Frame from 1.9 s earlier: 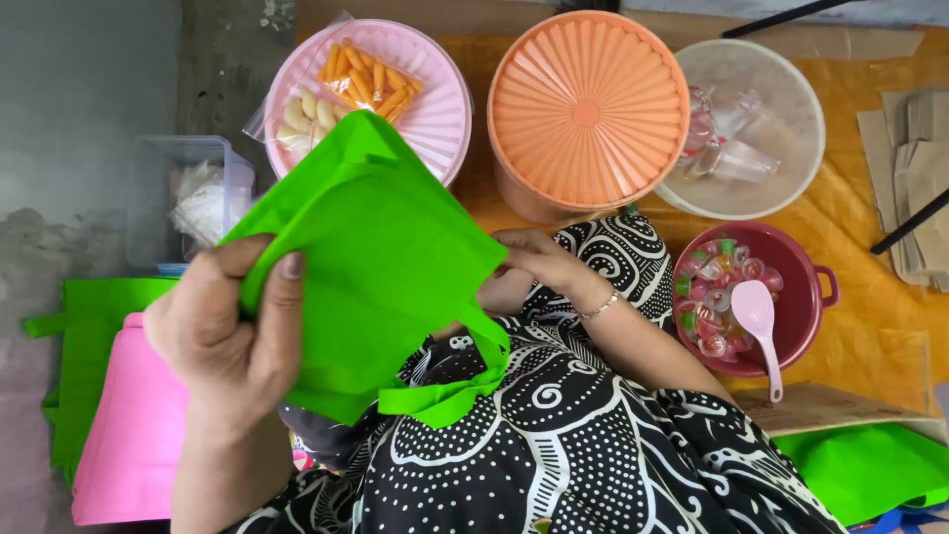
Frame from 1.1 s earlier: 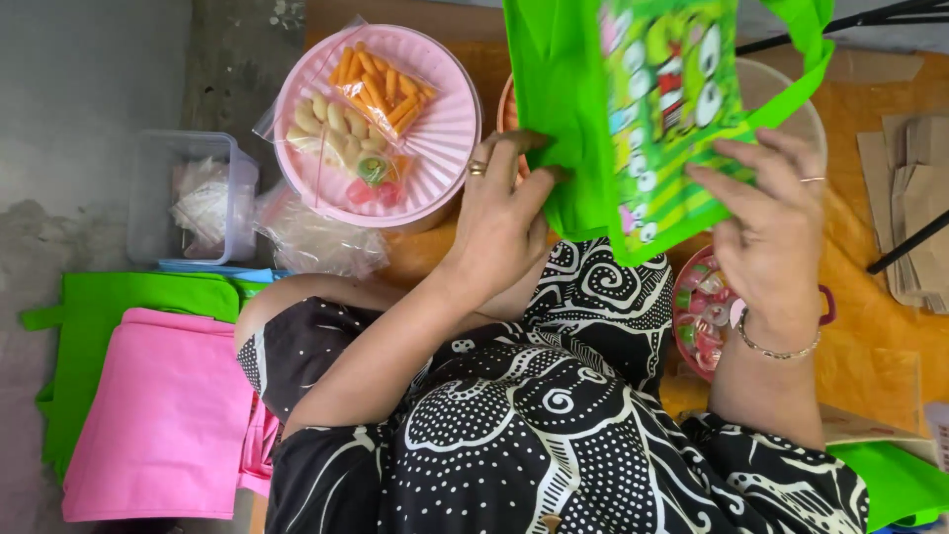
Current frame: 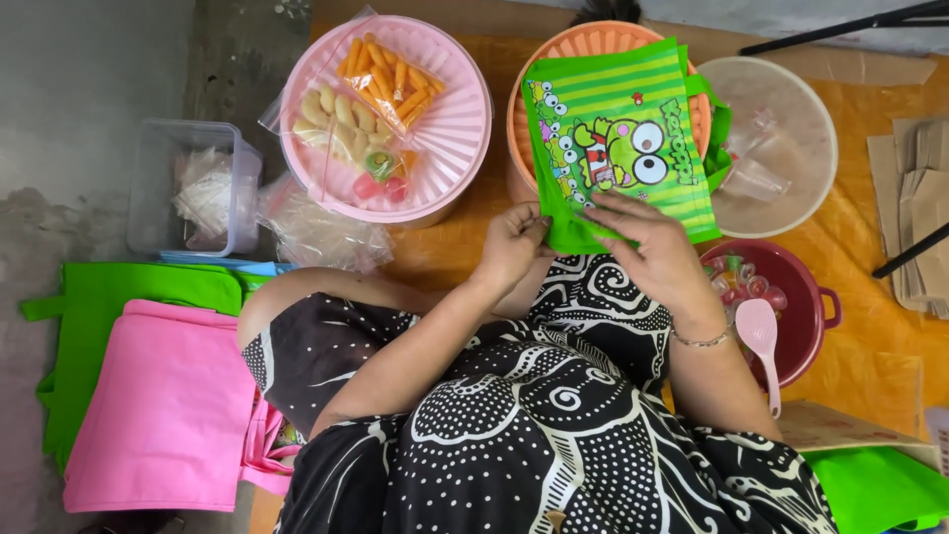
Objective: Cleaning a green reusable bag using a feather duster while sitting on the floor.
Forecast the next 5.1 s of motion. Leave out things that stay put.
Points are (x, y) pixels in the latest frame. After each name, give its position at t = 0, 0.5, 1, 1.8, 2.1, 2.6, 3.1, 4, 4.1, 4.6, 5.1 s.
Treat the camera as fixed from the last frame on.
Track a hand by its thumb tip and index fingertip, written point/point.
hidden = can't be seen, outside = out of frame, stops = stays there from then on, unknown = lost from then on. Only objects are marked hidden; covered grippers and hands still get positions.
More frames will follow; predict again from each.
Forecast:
green Keroppi frog tote bag: (620, 145) (622, 152) (618, 156) (613, 149) (637, 164) (657, 135) (593, 149) stops
left hand: (551, 219)/(561, 214) (579, 238)/(576, 218) (570, 194)/(567, 199) (535, 203)/(528, 207) (598, 220)/(594, 189) (603, 206)/(592, 147) (482, 309)/(468, 282) (425, 294)/(399, 281) (428, 298)/(402, 285) (425, 300)/(399, 287) (379, 328)/(361, 301)
right hand: (600, 233)/(581, 211) (565, 233)/(561, 206) (591, 250)/(592, 221) (741, 237)/(743, 231) (719, 244)/(718, 236) (764, 203)/(761, 192) (754, 203)/(742, 212) (502, 300)/(496, 296) (503, 299)/(497, 296) stops

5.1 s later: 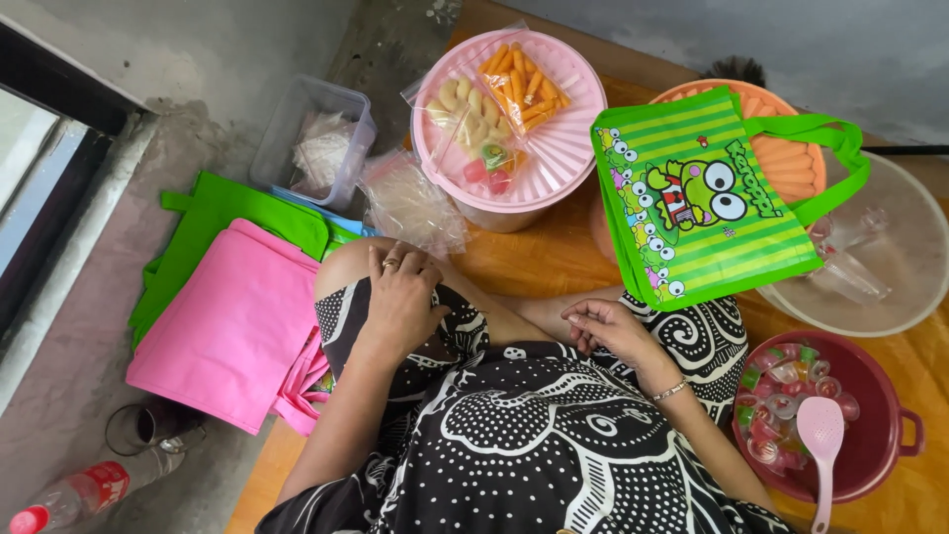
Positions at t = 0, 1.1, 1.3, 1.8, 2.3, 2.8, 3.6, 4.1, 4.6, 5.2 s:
left hand: (445, 311)/(437, 281) (491, 298)/(472, 283) (490, 298)/(471, 283) (488, 299)/(470, 286) (487, 300)/(468, 288) (487, 310)/(470, 292) (468, 306)/(454, 277) (409, 266)/(390, 244) (317, 253)/(299, 246) (346, 300)/(295, 255)
right hand: (572, 318)/(565, 315) (573, 317)/(567, 314) (571, 319)/(566, 315) (571, 321)/(564, 316) (567, 323)/(561, 318) (567, 323)/(560, 318) (567, 323)/(560, 317) (565, 320)/(560, 315) (564, 323)/(560, 318) (535, 335)/(525, 322)

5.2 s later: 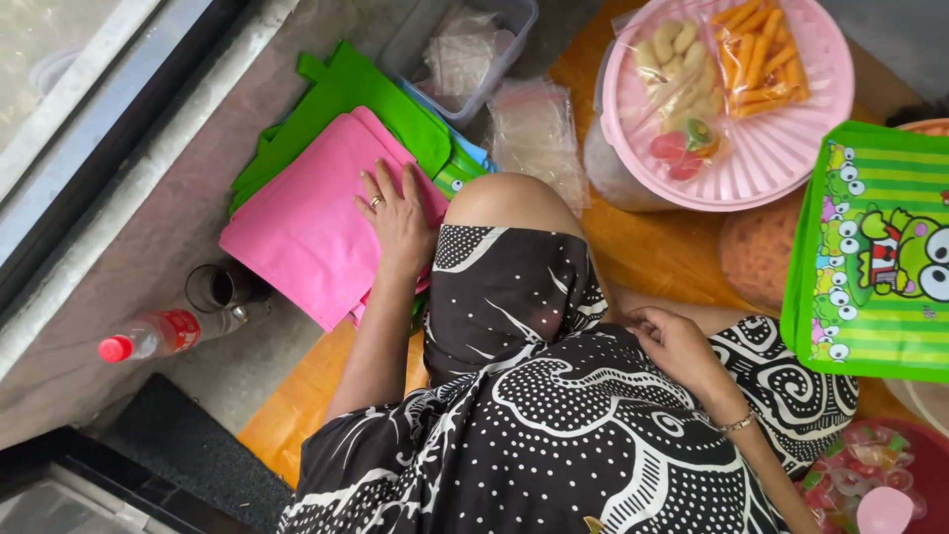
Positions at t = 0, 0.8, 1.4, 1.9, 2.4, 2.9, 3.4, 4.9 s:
stack of pink and green tote bags: (326, 215) (314, 198) (340, 217) (357, 228) (333, 177) (339, 200) (329, 196) (357, 205)
left hand: (443, 230)/(408, 166) (421, 162)/(402, 148) (384, 166)/(354, 155) (381, 196)/(348, 170) (331, 132)/(280, 98) (434, 170)/(383, 135) (391, 244)/(387, 207) (745, 282)/(720, 282)
right hand: (631, 333)/(622, 316) (637, 302)/(636, 295) (641, 300)/(638, 294) (643, 301)/(640, 295) (643, 302)/(636, 295) (639, 303)/(635, 294) (648, 319)/(641, 306) outside

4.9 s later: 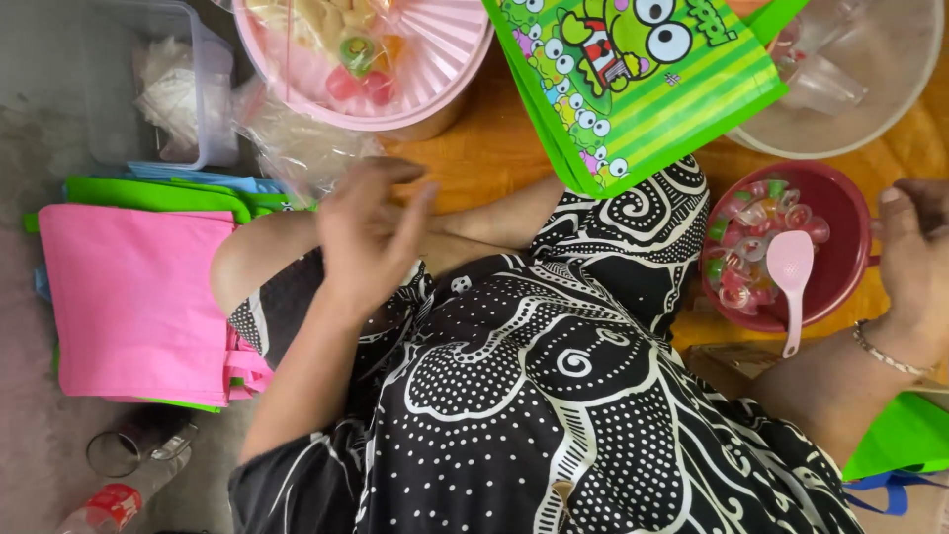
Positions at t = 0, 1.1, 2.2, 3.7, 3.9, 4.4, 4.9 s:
green Keroppi frog tote bag: (630, 74) (605, 33) (641, 22) (606, 40) (600, 44) (595, 44) (609, 43)
dark feather duster: hidden hidden (561, 42) outside (624, 43) (636, 36) (671, 15)
left hand: (429, 184)/(418, 196) (543, 132)/(508, 100) (551, 129)/(504, 76) (581, 112)/(499, 45) (585, 122)/(517, 48) (579, 119)/(527, 24) (563, 98)/(528, 26)
right hand: (897, 195)/(899, 189) (651, 86)/(644, 68) (684, 222)/(674, 184) (833, 157)/(832, 120) (761, 186)/(761, 153) (771, 185)/(775, 142) (769, 172)/(778, 148)

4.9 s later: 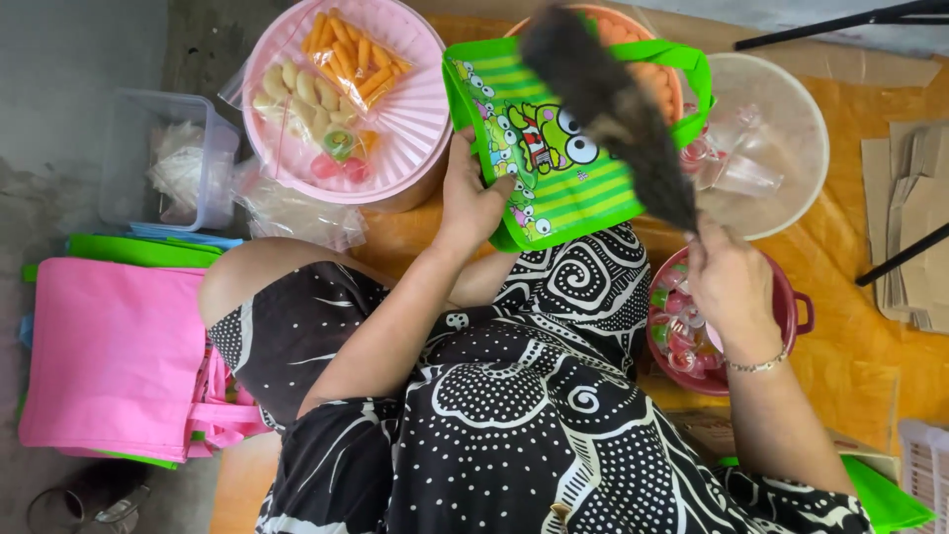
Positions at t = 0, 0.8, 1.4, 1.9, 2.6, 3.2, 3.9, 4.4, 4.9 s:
green Keroppi frog tote bag: (556, 136) (553, 134) (551, 126) (552, 127) (556, 121) (560, 119) (558, 120) (549, 122) (564, 116)
dark feather duster: (615, 119) (623, 96) (666, 102) (590, 122) (679, 82) (539, 144) (715, 94) (659, 94) (538, 117)
left hand: (515, 175)/(486, 122) (519, 178)/(490, 105) (527, 167)/(498, 119) (516, 177)/(509, 149) (525, 171)/(516, 133) (523, 183)/(514, 154) (538, 171)/(506, 133) (514, 155)/(483, 109) (500, 167)/(488, 103)
right hand: (690, 239)/(696, 220) (668, 253)/(666, 221) (704, 253)/(709, 219) (665, 258)/(667, 225) (680, 236)/(682, 210) (630, 271)/(625, 242) (706, 242)/(719, 205) (676, 246)/(680, 221) (624, 263)/(623, 234)

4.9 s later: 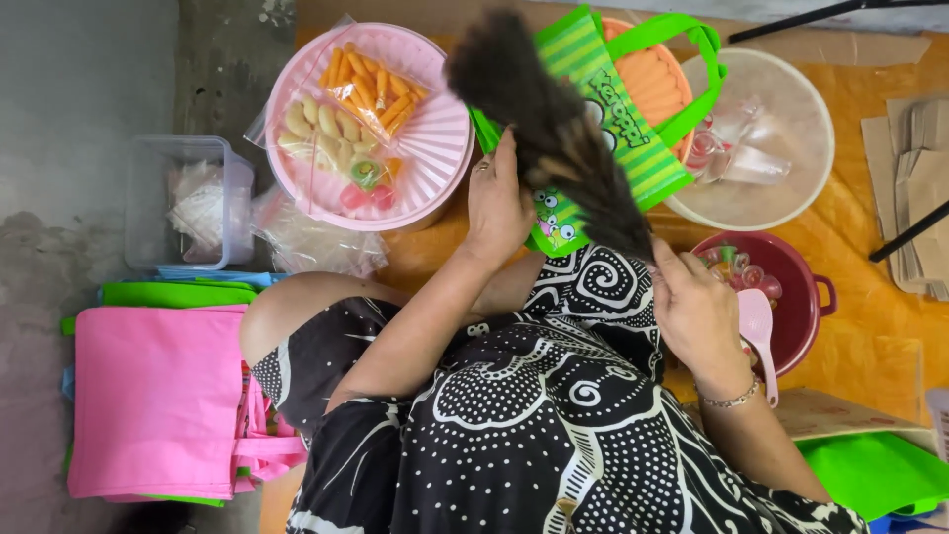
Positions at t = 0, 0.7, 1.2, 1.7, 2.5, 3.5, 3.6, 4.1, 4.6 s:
green Keroppi frog tote bag: (581, 133) (563, 144) (559, 145) (566, 140) (561, 147) (564, 146) (561, 141) (559, 143) (570, 133)
dark feather duster: (556, 136) (631, 120) (621, 129) (794, 150) (616, 129) (579, 116) (571, 109) (630, 124) (547, 162)
left hand: (521, 187)/(508, 128) (538, 196)/(528, 162) (536, 205)/(529, 145) (534, 200)/(529, 154) (532, 185)/(498, 141) (522, 200)/(483, 146) (526, 198)/(496, 154) (525, 193)/(508, 156) (523, 196)/(500, 158)
right hand: (654, 269)/(650, 242) (700, 260)/(700, 229) (667, 262)/(672, 255) (701, 259)/(691, 265) (661, 261)/(668, 235) (636, 230)/(644, 193) (630, 222)/(638, 186) (699, 240)/(704, 215) (647, 250)/(633, 230)

